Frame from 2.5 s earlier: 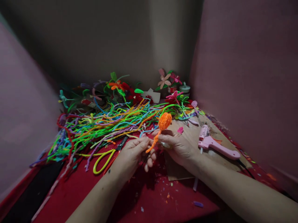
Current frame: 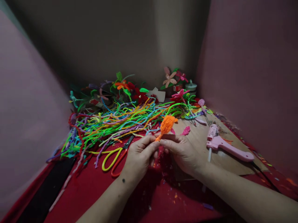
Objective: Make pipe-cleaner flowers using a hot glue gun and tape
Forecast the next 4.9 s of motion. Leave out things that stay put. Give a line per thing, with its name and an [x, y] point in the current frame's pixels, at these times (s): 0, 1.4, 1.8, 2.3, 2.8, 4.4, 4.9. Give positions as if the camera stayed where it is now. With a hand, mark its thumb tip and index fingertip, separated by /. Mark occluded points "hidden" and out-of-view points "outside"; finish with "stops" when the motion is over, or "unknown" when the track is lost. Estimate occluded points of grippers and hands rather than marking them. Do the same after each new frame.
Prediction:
scissors with yellow and red handles: [119, 155] [119, 155] [119, 155] [119, 155] [119, 155] [123, 154] [117, 163]
left hand: [162, 142]/[160, 148] [162, 143]/[161, 151] [162, 142]/[161, 149] [162, 143]/[165, 151] [159, 147]/[162, 144] [118, 161]/[119, 159] [120, 169]/[119, 157]
right hand: [161, 142]/[158, 143] [162, 143]/[157, 142] [163, 143]/[159, 139] [163, 143]/[161, 143] [163, 140]/[161, 137] [164, 142]/[165, 145] [164, 143]/[161, 146]

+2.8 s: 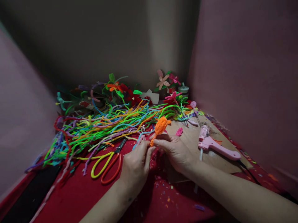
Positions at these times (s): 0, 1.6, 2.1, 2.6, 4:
orange pipe-cleaner flower bud on a stem: [160, 128] [158, 129] [158, 130] [163, 128] [164, 134]
scissors with yellow and red handles: [112, 160] [114, 159] [107, 169] [140, 169] [153, 168]
left hand: [151, 150]/[154, 146] [108, 167]/[110, 164] [110, 176]/[109, 162] [138, 183]/[138, 162] [142, 174]/[142, 148]
right hand: [155, 143]/[153, 140] [156, 145]/[157, 148] [156, 146]/[153, 149] [156, 143]/[154, 141] [155, 150]/[149, 142]

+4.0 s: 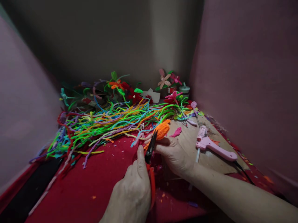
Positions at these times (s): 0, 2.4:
orange pipe-cleaner flower bud on a stem: [161, 132] [155, 133]
scissors with yellow and red handles: [149, 164] [127, 166]
left hand: [138, 169]/[139, 145] [120, 168]/[117, 154]
right hand: [151, 146]/[146, 139] [153, 153]/[148, 153]

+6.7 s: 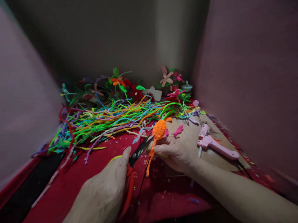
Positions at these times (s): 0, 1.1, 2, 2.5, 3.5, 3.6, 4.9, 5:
orange pipe-cleaner flower bud on a stem: [158, 131] [156, 133] [158, 137] [157, 138] [158, 139] [158, 139] [157, 134] [156, 134]
scissors with yellow and red handles: [131, 166] [132, 167] [133, 166] [132, 168] [133, 171] [133, 171] [124, 145] [114, 153]
left hand: [122, 178]/[126, 160] [117, 182]/[129, 156] [118, 174]/[133, 151] [123, 173]/[134, 151] [129, 177]/[134, 153] [128, 175]/[133, 152] [129, 150]/[128, 146] [141, 151]/[141, 147]
right hand: [154, 152]/[152, 148] [152, 157]/[146, 153] [149, 157]/[142, 149] [148, 160]/[143, 152] [148, 162]/[144, 154] [148, 161]/[143, 154] [149, 150]/[148, 143] [149, 150]/[147, 142]

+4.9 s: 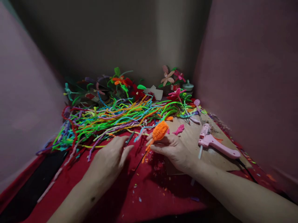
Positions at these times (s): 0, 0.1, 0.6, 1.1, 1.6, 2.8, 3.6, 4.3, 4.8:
orange pipe-cleaner flower bud on a stem: [159, 133] [158, 132] [164, 126] [161, 124] [158, 124] [158, 125] [160, 126] stops
scissors with yellow and red handles: [126, 143] [116, 152] stops
left hand: [131, 148]/[130, 145] [143, 149]/[143, 145] [151, 144]/[154, 140] [155, 140]/[153, 144] [153, 142]/[152, 147] [152, 143]/[154, 140] [149, 146]/[153, 144] [151, 141]/[151, 148] [153, 143]/[155, 148]
right hand: [151, 148]/[150, 142] [151, 148]/[149, 140] [155, 137]/[151, 134] [154, 138]/[150, 135] [153, 142]/[151, 143] [153, 142]/[149, 143] [152, 139]/[150, 142] [153, 139]/[147, 135] [153, 140]/[149, 138]

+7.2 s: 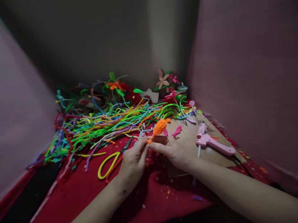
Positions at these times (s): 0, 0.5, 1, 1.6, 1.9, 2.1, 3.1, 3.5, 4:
left hand: [149, 147]/[152, 147] [152, 145]/[153, 148] [155, 145]/[155, 152] [151, 145]/[153, 149] [152, 145]/[154, 153] [154, 150]/[155, 148] [155, 150]/[156, 150] [152, 146]/[154, 154] [151, 147]/[153, 154]

